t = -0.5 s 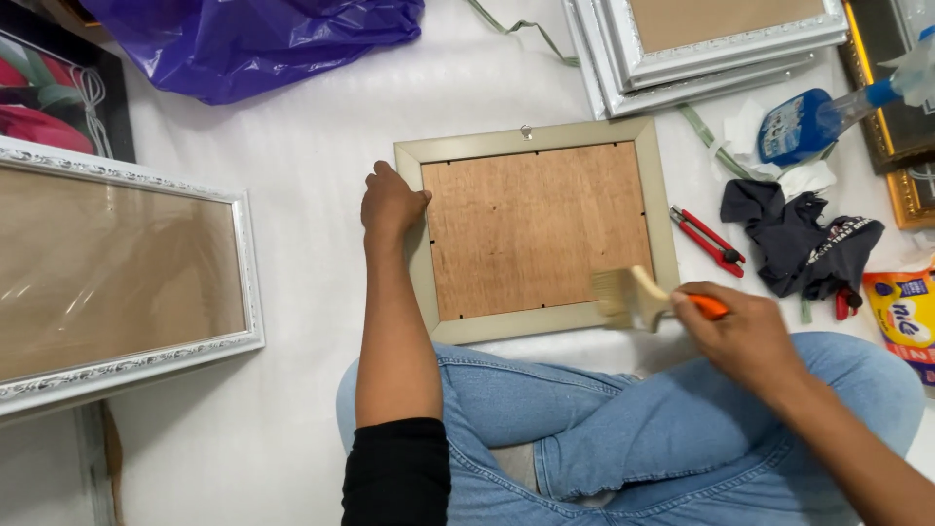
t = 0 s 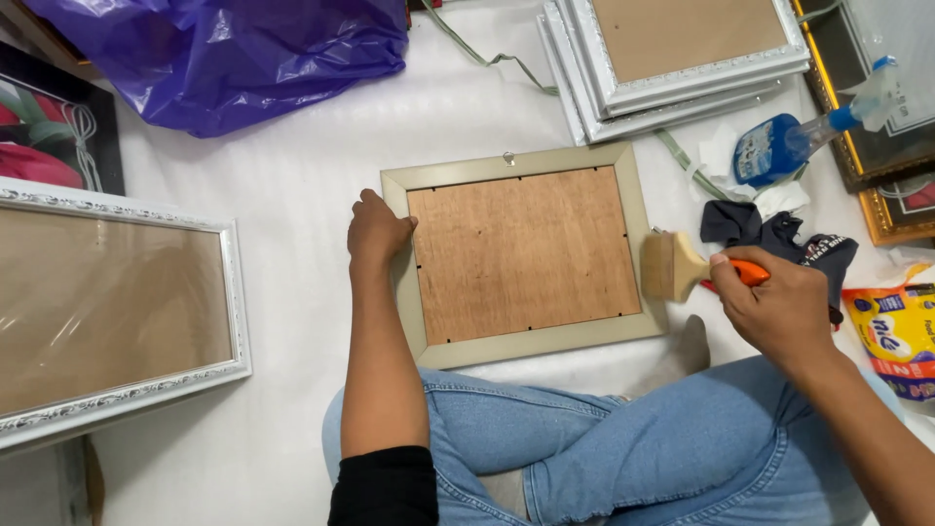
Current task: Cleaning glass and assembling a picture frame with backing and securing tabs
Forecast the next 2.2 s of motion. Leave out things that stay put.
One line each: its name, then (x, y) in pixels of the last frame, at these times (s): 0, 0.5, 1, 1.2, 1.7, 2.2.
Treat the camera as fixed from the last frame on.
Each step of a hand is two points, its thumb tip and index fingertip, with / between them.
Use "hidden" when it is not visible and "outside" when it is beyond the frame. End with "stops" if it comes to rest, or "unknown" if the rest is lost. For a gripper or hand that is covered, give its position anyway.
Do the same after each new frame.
paintbrush with orange handle: (698, 269) (689, 138) (464, 176) (402, 175) (441, 318) (614, 224)
left hand: (411, 220)/(373, 205) (412, 221)/(374, 205) (377, 219)/(379, 202) (365, 219)/(362, 198) (388, 213)/(374, 207) (409, 220)/(376, 211)
right hand: (717, 264)/(723, 258) (710, 119)/(716, 130) (459, 179)/(468, 176) (403, 178)/(408, 174) (455, 320)/(452, 310) (634, 212)/(631, 209)

